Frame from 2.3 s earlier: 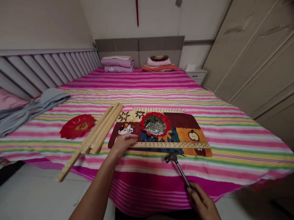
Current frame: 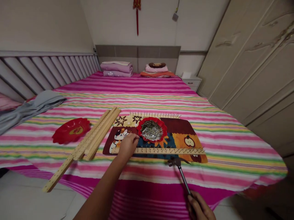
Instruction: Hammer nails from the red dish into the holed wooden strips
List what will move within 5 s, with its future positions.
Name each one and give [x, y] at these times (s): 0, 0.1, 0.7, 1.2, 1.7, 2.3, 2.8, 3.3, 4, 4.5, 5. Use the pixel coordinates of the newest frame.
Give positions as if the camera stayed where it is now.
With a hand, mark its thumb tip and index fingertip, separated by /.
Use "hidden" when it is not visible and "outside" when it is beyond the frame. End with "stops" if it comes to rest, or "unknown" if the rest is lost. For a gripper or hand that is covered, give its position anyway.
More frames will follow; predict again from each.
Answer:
claw hammer: hidden hidden hidden [181, 175] [181, 176] [152, 161] [166, 171] [178, 179] stops
small steel nail: hidden hidden [144, 131] [131, 140] [133, 147] [132, 148] hidden hidden hidden hidden hidden
small steel nail: hidden hidden hidden hidden hidden hidden hidden [150, 132] [132, 148] stops
left hand: [137, 140]/[140, 139] [142, 136]/[145, 136] [144, 132]/[144, 132] [133, 139]/[132, 138] [133, 145]/[133, 146] [132, 150]/[134, 147] [142, 137]/[145, 136] [148, 134]/[150, 135] [131, 147]/[131, 148] [132, 149]/[132, 150] [132, 151]/[133, 151]

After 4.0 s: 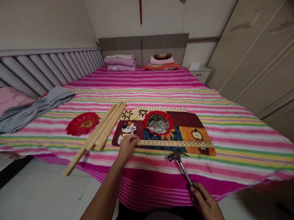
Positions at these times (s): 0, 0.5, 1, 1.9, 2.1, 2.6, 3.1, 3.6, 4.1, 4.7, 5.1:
small steel nail: hidden hidden hidden hidden hidden [148, 123] [135, 139] [136, 140] [136, 141] hidden hidden
left hand: [138, 139]/[138, 139] [139, 141]/[139, 142] [139, 142]/[140, 143] [153, 127]/[153, 129] [152, 127]/[153, 130] [147, 124]/[148, 124] [134, 138]/[134, 138] [135, 139]/[135, 140] [135, 141]/[136, 141] [150, 127]/[150, 129] [151, 128]/[151, 129]

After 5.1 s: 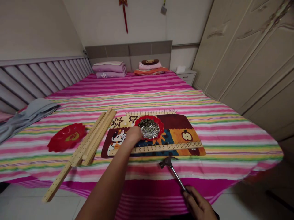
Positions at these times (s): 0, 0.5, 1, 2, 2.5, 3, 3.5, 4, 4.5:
claw hammer: [176, 175] [175, 175] [176, 175] [174, 176] [175, 176] [173, 174] [174, 180] [187, 184] [187, 182]
holed wooden strip with nails: [156, 148] [156, 148] [156, 148] [154, 149] [161, 146] [174, 143] stops
left hand: [141, 134]/[142, 135] [122, 148]/[120, 148] [125, 151]/[125, 151] [117, 154]/[115, 148] [127, 151]/[125, 145] [133, 159]/[132, 154] [136, 179]/[138, 177] [137, 182]/[138, 176] [136, 185]/[137, 176]
right hand: [184, 191]/[182, 190] [183, 193]/[182, 188] [183, 193]/[181, 188] [183, 192]/[180, 190] [182, 191]/[181, 192] [182, 191]/[180, 193] [183, 200]/[184, 201] [193, 204]/[191, 203] [194, 201]/[191, 197]

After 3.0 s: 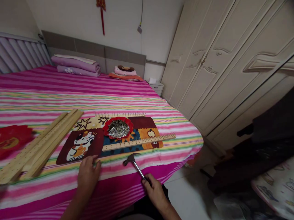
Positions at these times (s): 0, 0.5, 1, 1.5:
claw hammer: [138, 168] [138, 172] [148, 173] [148, 172]
left hand: [99, 161]/[98, 157] [101, 182]/[103, 180] [102, 185]/[104, 179] [100, 188]/[103, 180]
right hand: [143, 180]/[143, 182] [144, 187]/[145, 188] [151, 188]/[151, 188] [153, 186]/[151, 184]

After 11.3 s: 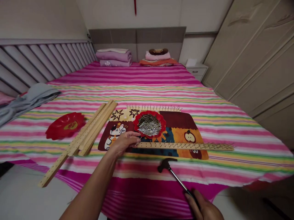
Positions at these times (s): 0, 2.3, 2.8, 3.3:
small steel nail: hidden hidden [139, 130] [141, 144]
left hand: [140, 139]/[140, 135] [141, 129]/[143, 131] [140, 130]/[139, 128] [142, 144]/[140, 142]

